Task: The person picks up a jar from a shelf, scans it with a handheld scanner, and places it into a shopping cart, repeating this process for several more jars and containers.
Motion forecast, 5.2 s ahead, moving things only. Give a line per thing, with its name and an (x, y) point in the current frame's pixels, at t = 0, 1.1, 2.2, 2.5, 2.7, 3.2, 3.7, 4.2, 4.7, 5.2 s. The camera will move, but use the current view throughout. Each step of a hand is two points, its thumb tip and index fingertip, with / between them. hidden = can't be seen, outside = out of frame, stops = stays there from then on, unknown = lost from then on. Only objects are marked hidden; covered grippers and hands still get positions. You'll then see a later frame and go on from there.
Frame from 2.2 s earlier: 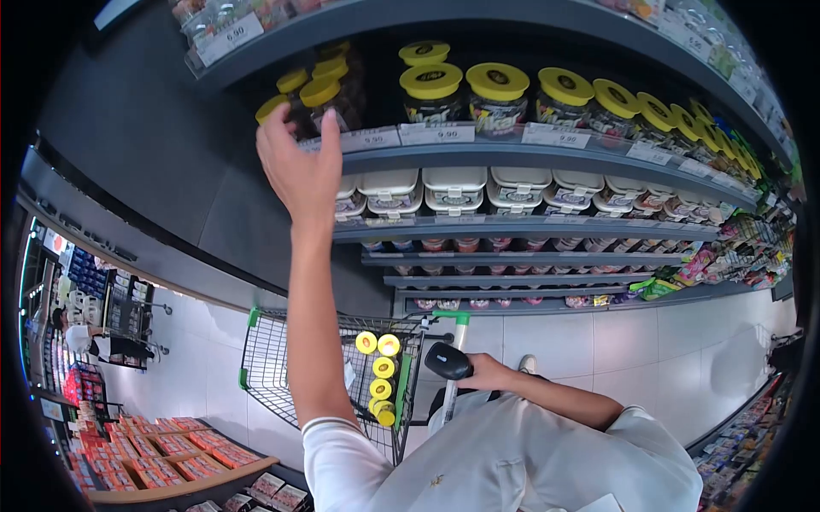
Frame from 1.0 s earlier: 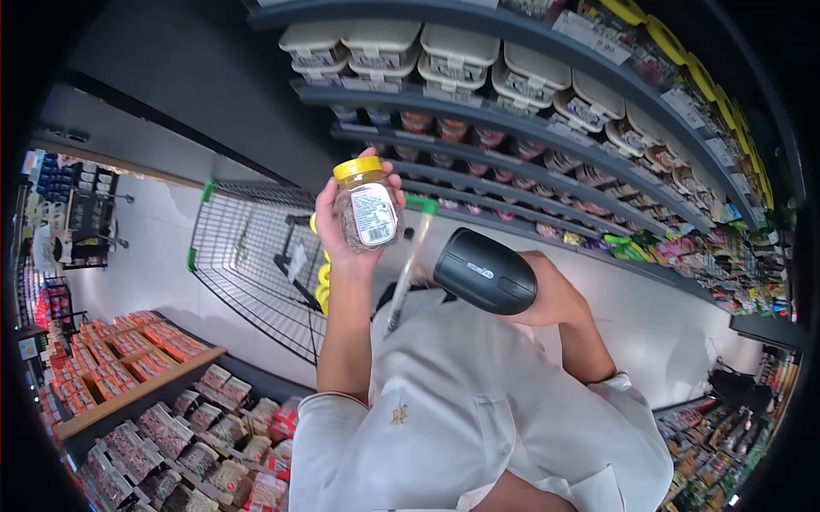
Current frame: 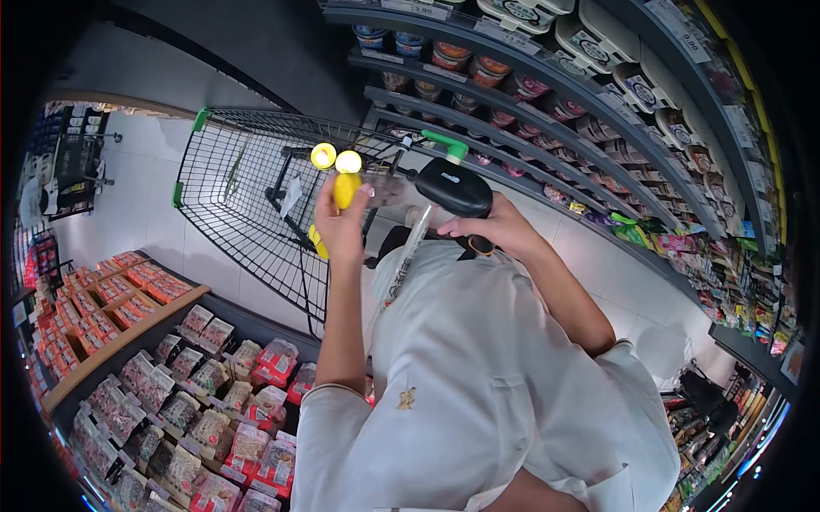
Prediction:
small clear jar with yellow lid: (369, 192) hidden (348, 231) stops
black handheld barcode scanner: (454, 191) (421, 219) (420, 216) (421, 221) (421, 225) (429, 232) (488, 214) (573, 250) (568, 249) (504, 175)
clear tub with white lid: outside outside outside outside outside outside (376, 52) (488, 203) (484, 205) (438, 201)
left hand: (366, 189)/(341, 174) (343, 217)/(320, 221) (346, 115)/(330, 109) outside outside outside (314, 118)/(305, 75) (403, 190)/(457, 144) (417, 184)/(469, 154) (410, 209)/(421, 186)
right hand: (456, 228)/(445, 211) (430, 247)/(421, 210) (432, 243)/(427, 219) (434, 248)/(426, 224) (436, 250)/(426, 224) (443, 259)/(432, 232) (494, 254)/(483, 233) (578, 301)/(567, 274) (576, 291)/(571, 252) (498, 213)/(486, 188)

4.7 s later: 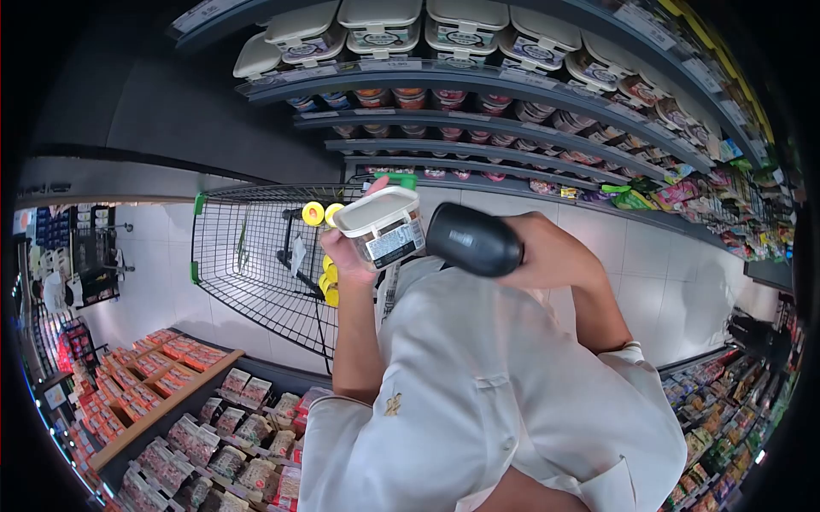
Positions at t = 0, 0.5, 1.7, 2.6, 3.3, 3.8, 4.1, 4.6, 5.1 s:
black handheld barcode scanner: (474, 241) (411, 192) (375, 226) (394, 233) (423, 243) (517, 244) (579, 294) (583, 303) (503, 241)
clear tub with white lid: (381, 227) (371, 231) (312, 237) hidden (336, 244) stops
clear tub with white lid: (305, 31) (305, 31) (305, 31) (305, 31) (261, 43) (369, 213) (440, 261) (466, 268) (436, 269)
left hand: (329, 226)/(384, 184) (346, 246)/(360, 223) (314, 245)/(311, 242) (281, 122)/(246, 118) (298, 36)/(241, 35) (350, 265)/(358, 206) (414, 283)/(445, 214) (424, 247)/(479, 220) (430, 288)/(417, 254)
right hand: (495, 279)/(481, 243) (412, 228)/(403, 209) (375, 241)/(373, 233) (399, 248)/(403, 250) (431, 263)/(428, 261) (528, 284)/(518, 260) (599, 312)/(595, 289) (599, 321)/(591, 296) (505, 279)/(492, 256)

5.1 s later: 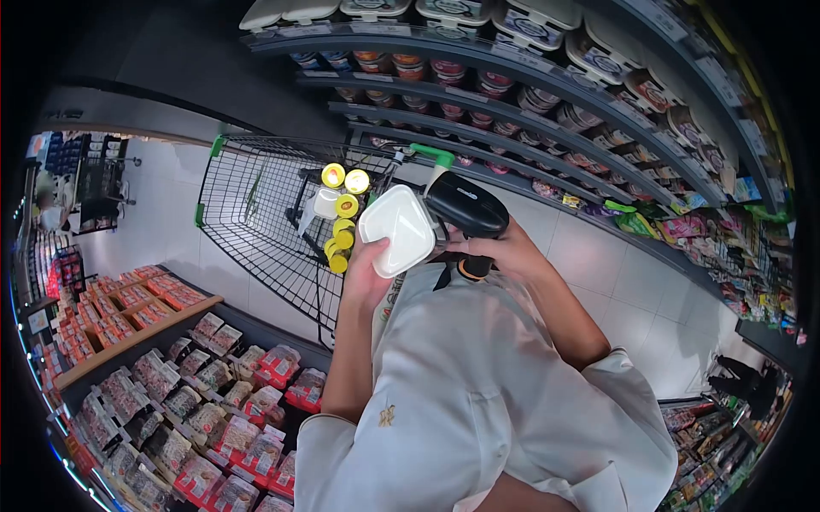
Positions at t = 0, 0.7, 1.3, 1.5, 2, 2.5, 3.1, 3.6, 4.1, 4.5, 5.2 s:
black handheld barcode scanner: (466, 207) (389, 189) (398, 196) (399, 197) (400, 202) (411, 215) (435, 224) (571, 270) (597, 231) (562, 227) (422, 201)
clear tub with white lid: (401, 230) (302, 208) (321, 200) (322, 201) (341, 207) stops
clear tub with white lid: outside outside outside outside outside outside outside (434, 181) (474, 205) (468, 236) (323, 243)
left hand: (385, 243)/(383, 210) (302, 214)/(294, 214) (321, 209)/(315, 204) (322, 210)/(315, 206) (306, 155)/(294, 150) outside outside (411, 179)/(457, 148) (441, 200)/(491, 176) (452, 253)/(463, 214) (310, 242)/(305, 244)
right hand: (461, 246)/(453, 222) (388, 209)/(386, 206) (390, 215)/(393, 203) (392, 217)/(393, 206) (394, 218)/(399, 220) (413, 235)/(411, 233) (440, 247)/(433, 245) (580, 305)/(578, 271) (585, 274)/(577, 243) (549, 261)/(542, 243) (423, 222)/(422, 217)

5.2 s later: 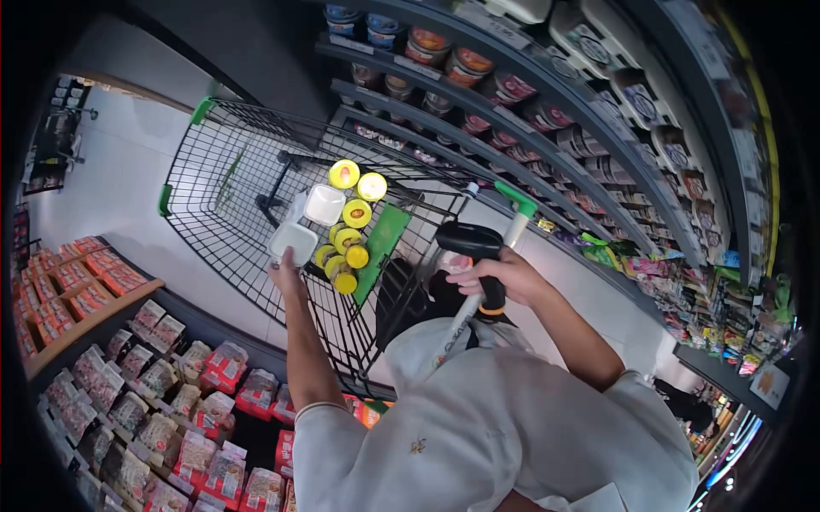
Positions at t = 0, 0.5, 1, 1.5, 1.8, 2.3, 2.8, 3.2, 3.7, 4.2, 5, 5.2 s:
black handheld barcode scanner: (470, 242) (480, 252) (485, 254) (497, 264) (516, 282) (547, 307) (546, 305) (537, 298) (631, 371) (626, 319) (525, 272) (523, 269)
clear tub with white lid: (293, 243) (307, 243) (312, 250) (319, 248) (319, 248) (319, 248) (319, 248) (319, 248) (319, 248) (319, 248) hidden hidden
clear tub with white lid: (602, 34) (602, 34) (602, 34) (602, 34) (602, 34) (602, 33) (596, 22) (527, 216) (514, 310) (528, 294) (329, 258) (326, 258)
left hand: (288, 249)/(279, 248) (299, 240)/(295, 237) (302, 248)/(297, 244) (297, 218)/(277, 220) (581, 118)/(557, 53) (636, 76)/(627, 17) (636, 73)/(620, 19) (541, 282)/(531, 219) (502, 329)/(534, 274) (532, 339)/(539, 283) (335, 268)/(312, 266) (328, 262)/(307, 265)
right hand: (473, 270)/(461, 257) (477, 283)/(467, 258) (483, 287)/(469, 263) (496, 291)/(488, 286) (517, 308)/(504, 302) (551, 331)/(532, 322) (547, 329)/(532, 323) (540, 325)/(522, 313) (636, 388)/(635, 366) (620, 351)/(612, 328) (531, 300)/(509, 286) (528, 295)/(509, 285)

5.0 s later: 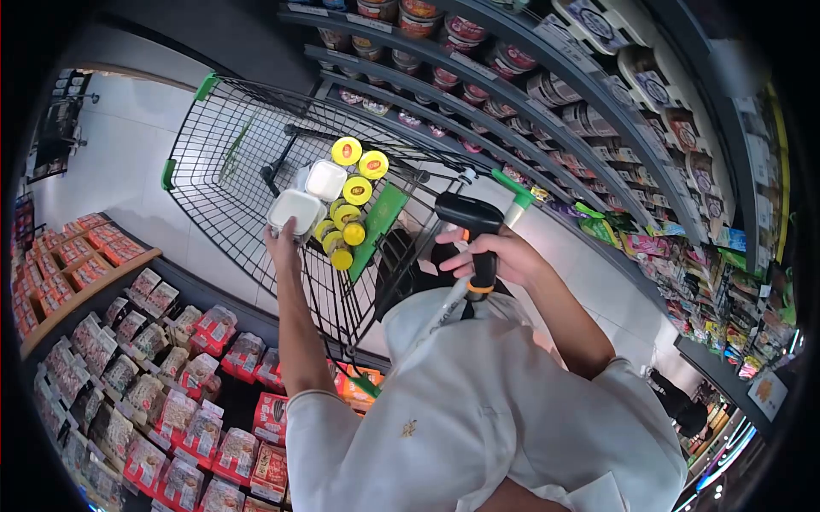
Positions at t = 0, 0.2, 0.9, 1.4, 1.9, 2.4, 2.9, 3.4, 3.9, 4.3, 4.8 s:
black handheld barcode scanner: (469, 216) (468, 213) (465, 218) (462, 219) (484, 252) (554, 294) (574, 271) (569, 259) (602, 285) (632, 358) (620, 298)
clear tub with white lid: (293, 212) (299, 216) (307, 217) (332, 214) stops
clear tub with white lid: (608, 12) (608, 12) (608, 12) (608, 12) (608, 12) (608, 12) (612, 10) (614, 11) (553, 229) (552, 302) (552, 286)
wire shopping cart with green trim: (292, 198) (292, 198) (292, 198) (292, 198) (302, 198) (336, 213) (350, 190) (356, 176) (354, 185) stops
left hand: (293, 219)/(275, 220) (297, 219)/(279, 222) (300, 218)/(290, 211) (313, 216)/(294, 213) (401, 235)/(383, 226) (529, 198)/(502, 169) (640, 56)/outside (640, 49)/outside (542, 273)/(546, 206) (537, 288)/(569, 260) (541, 315)/(543, 263)
right hand: (474, 247)/(453, 232) (471, 242)/(452, 231) (467, 246)/(450, 235) (459, 245)/(451, 241) (485, 282)/(472, 269) (552, 321)/(538, 309) (574, 296)/(561, 285) (569, 286)/(558, 275) (597, 315)/(590, 296) (636, 375)/(638, 356) (608, 328)/(604, 311)

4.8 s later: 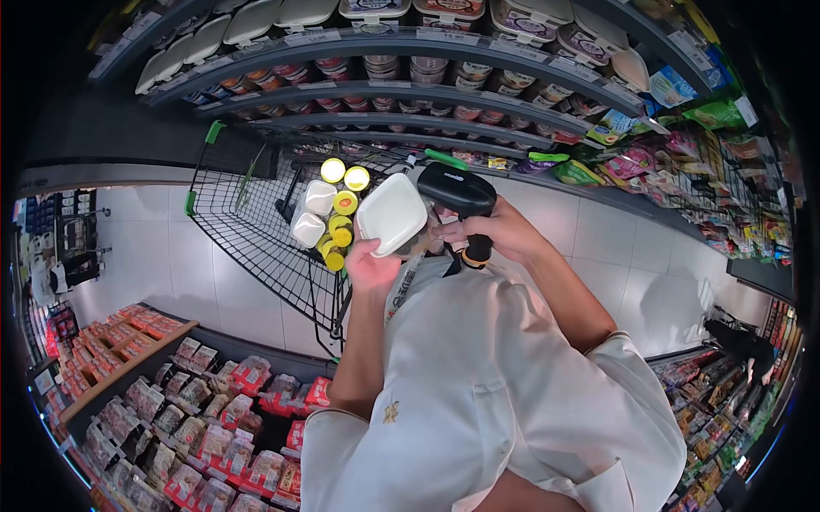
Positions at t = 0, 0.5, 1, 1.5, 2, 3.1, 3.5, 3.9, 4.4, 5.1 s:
black handheld barcode scanner: (456, 191) (404, 184) (416, 190) (423, 193) (411, 191) (419, 198) (433, 182) (528, 209) (493, 174) (401, 178)
clear tub with white lid: (393, 216) (296, 191) (293, 187) (299, 186) stops
clear tub with white lid: outside outside outside outside outside outside (362, 121) (398, 189) (409, 189) (316, 200)
left hand: (374, 244)/(374, 199) (289, 200)/(284, 193) (290, 190)/(282, 191) (295, 192)/(289, 189) (280, 174)/(271, 175) outside (344, 148)/(347, 108) (345, 188)/(398, 146) (377, 205)/(399, 170) (303, 204)/(307, 195)
right hand: (457, 229)/(448, 214) (406, 206)/(400, 202) (412, 212)/(408, 203) (417, 216)/(416, 200) (411, 213)/(409, 205) (427, 219)/(427, 223) (444, 210)/(435, 204) (552, 240)/(536, 209) (503, 213)/(488, 188) (407, 201)/(395, 195)

